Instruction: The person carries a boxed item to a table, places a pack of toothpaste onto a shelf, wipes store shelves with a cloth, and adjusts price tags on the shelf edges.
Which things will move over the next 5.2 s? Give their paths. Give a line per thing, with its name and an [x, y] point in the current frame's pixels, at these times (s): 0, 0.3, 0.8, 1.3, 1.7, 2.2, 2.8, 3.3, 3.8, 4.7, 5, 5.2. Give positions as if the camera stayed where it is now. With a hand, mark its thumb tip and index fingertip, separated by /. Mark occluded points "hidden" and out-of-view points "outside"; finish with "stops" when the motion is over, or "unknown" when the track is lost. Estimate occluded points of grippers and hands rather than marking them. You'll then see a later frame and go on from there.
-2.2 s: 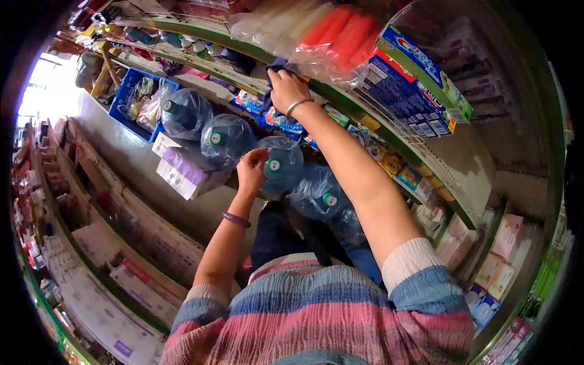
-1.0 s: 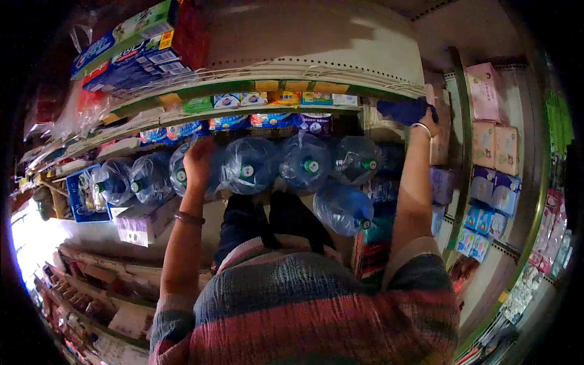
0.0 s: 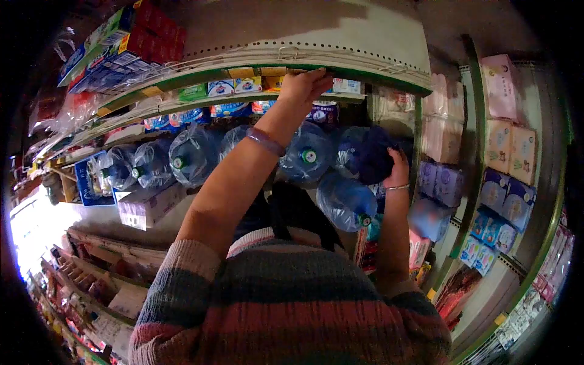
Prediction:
dark blue cloth: [374, 155] [373, 120] [342, 98] [420, 112] [425, 129] [366, 124] [338, 121] [311, 125] [315, 119] [305, 117] [309, 121] [309, 122]
left hand: [322, 70]/[322, 65] [320, 85]/[321, 72] [320, 87]/[326, 75] [320, 80]/[319, 71] [314, 65]/[321, 69] [275, 59]/[283, 64] [282, 75]/[282, 66] [280, 69]/[283, 68] [292, 74]/[293, 67] [292, 75]/[293, 67] [293, 73]/[294, 68] [277, 61]/[290, 67]
right hand: [391, 148]/[387, 139] [384, 109]/[386, 89] [354, 85]/[342, 74] [432, 102]/[429, 95] [442, 122]/[442, 110] [379, 108]/[374, 91] [344, 103]/[339, 74] [311, 106]/[309, 75] [315, 97]/[302, 63] [303, 100]/[302, 65] [316, 105]/[315, 78] [318, 104]/[314, 77]

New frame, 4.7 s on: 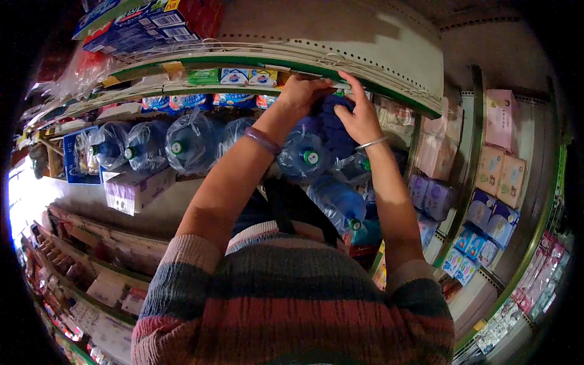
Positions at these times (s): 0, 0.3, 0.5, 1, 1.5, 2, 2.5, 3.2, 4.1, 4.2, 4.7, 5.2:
dark blue cloth: [336, 123] [335, 127] [336, 128] [335, 125] [337, 127] [344, 109] [269, 59] [280, 68] [222, 60] [221, 61] [304, 26] [301, 48]
left hand: [328, 80]/[328, 72] [329, 79]/[329, 73] [318, 63]/[327, 72] [320, 73]/[327, 75] [327, 80]/[330, 79] [327, 78]/[331, 72] [317, 69]/[324, 66] [320, 72]/[326, 66] [315, 65]/[320, 58] [314, 62]/[319, 55] [328, 76]/[329, 67] [322, 71]/[322, 58]
right hand: [336, 107]/[343, 73] [345, 113]/[348, 87] [347, 113]/[349, 86] [344, 113]/[349, 85] [343, 113]/[349, 83] [356, 90]/[352, 74] [288, 73]/[269, 59] [300, 82]/[291, 70] [237, 73]/[226, 63] [236, 74]/[223, 61] [340, 11]/outside [301, 83]/[270, 72]

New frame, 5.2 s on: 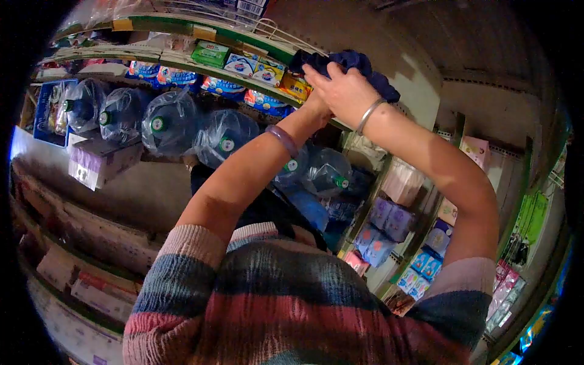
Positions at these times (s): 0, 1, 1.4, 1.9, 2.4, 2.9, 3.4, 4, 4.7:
dark blue cloth: [347, 67] [382, 96] [379, 99] [433, 83] [411, 92] stops
bunch of green and white price tags: hidden hidden hidden [386, 118] [407, 120] [407, 120] [407, 120] [414, 123] [405, 117]
left hand: [349, 91]/[351, 79] [346, 102]/[350, 97] [343, 105]/[348, 96] [351, 101]/[352, 97] [358, 88]/[355, 96] [338, 97]/[352, 92] [334, 88]/[349, 86] [329, 88]/[344, 85] [324, 91]/[342, 85]
right hand: [330, 97]/[307, 77] [379, 137]/[365, 102] [392, 125]/[376, 104] [454, 97]/[449, 86] [404, 139]/[408, 133] [393, 120]/[396, 118] [388, 113]/[390, 112] [377, 109]/[379, 109] [370, 107]/[372, 102]

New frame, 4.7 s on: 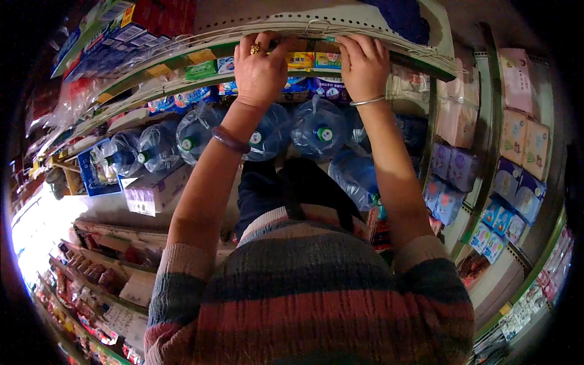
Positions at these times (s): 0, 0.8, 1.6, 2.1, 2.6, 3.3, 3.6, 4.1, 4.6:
bunch of green and white price tags: [317, 38] [306, 46] [184, 197] [69, 326] [109, 209] [110, 171] [104, 129] hidden hidden
left hand: [279, 57]/[293, 41] [281, 48]/[286, 41] [250, 81]/[249, 49] [183, 101]/[201, 74] [192, 136]/[201, 124] [159, 127]/[167, 120] [157, 80]/[165, 77] [156, 64]/[165, 73] [165, 67]/[170, 78]
right hand: [343, 47]/[340, 40] [333, 49]/[334, 44] [311, 69]/[302, 50] [236, 97]/[224, 80] [208, 129]/[206, 117] [208, 69]/[199, 51] [206, 63]/[197, 48] [202, 59]/[192, 53] [194, 60]/[195, 60]

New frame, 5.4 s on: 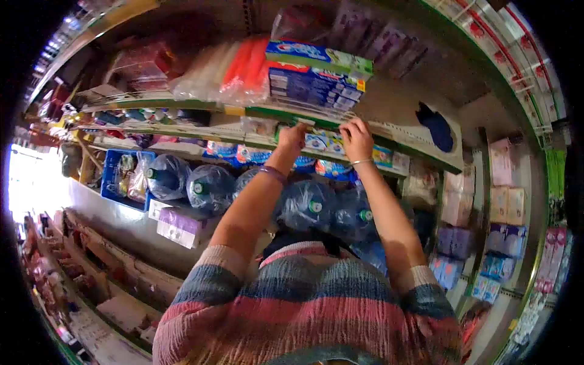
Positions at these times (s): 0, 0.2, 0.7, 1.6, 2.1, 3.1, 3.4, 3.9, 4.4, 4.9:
bunch of green and white price tags: hidden hidden hidden hidden hidden [294, 126] [297, 146] [297, 148] stops
single green and white price tag: [306, 121] [308, 125] [305, 123] [302, 123] [304, 122] [302, 114] [311, 127] [300, 142] hidden hidden
left hand: [305, 125]/[304, 129] [305, 123]/[302, 130] [305, 125]/[302, 131] [304, 125]/[305, 128] [307, 126]/[305, 130] [307, 124]/[303, 129] [284, 131]/[299, 125] [283, 133]/[292, 120] [273, 131]/[290, 119] [277, 134]/[292, 122]
right hand: [342, 129]/[343, 128] [323, 131]/[322, 126] [312, 118]/[313, 117] [307, 119]/[304, 112] [311, 119]/[310, 116] [312, 115]/[312, 112] [319, 129]/[320, 125] [302, 144]/[303, 139] [301, 145]/[301, 139] [298, 151]/[298, 145]

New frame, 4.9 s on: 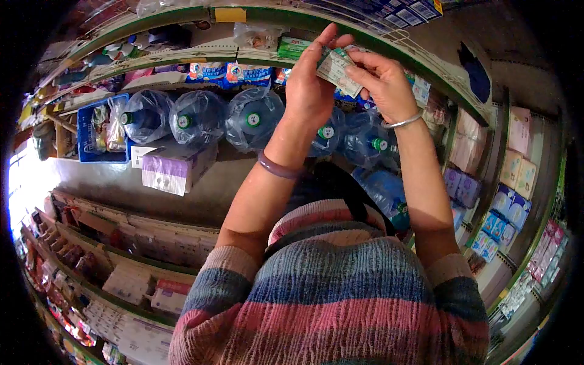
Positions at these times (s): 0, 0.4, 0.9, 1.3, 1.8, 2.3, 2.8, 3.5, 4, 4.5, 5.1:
bunch of green and white price tags: [340, 70] [338, 72] [354, 55] [365, 27] [349, 21] [334, 17] [330, 29] [353, 82] [380, 111] [427, 189] [427, 184]
left hand: [315, 42]/[333, 28] [341, 84]/[336, 49] [335, 58]/[323, 42] [331, 20]/[330, 31] [321, 19]/[306, 23] [315, 17]/[316, 25] [318, 32]/[316, 31] [377, 99]/[363, 58] [405, 114]/[404, 107] [438, 211]/[435, 197] [440, 202]/[438, 194]
right hand: [345, 71]/[340, 62] [348, 76]/[342, 62] [366, 57]/[366, 48] [373, 31]/[376, 26] [361, 28]/[361, 23] [345, 22]/[346, 18] [341, 31]/[342, 19] [376, 82]/[367, 52] [413, 128]/[417, 101] [436, 177]/[433, 168] [436, 172]/[433, 163]

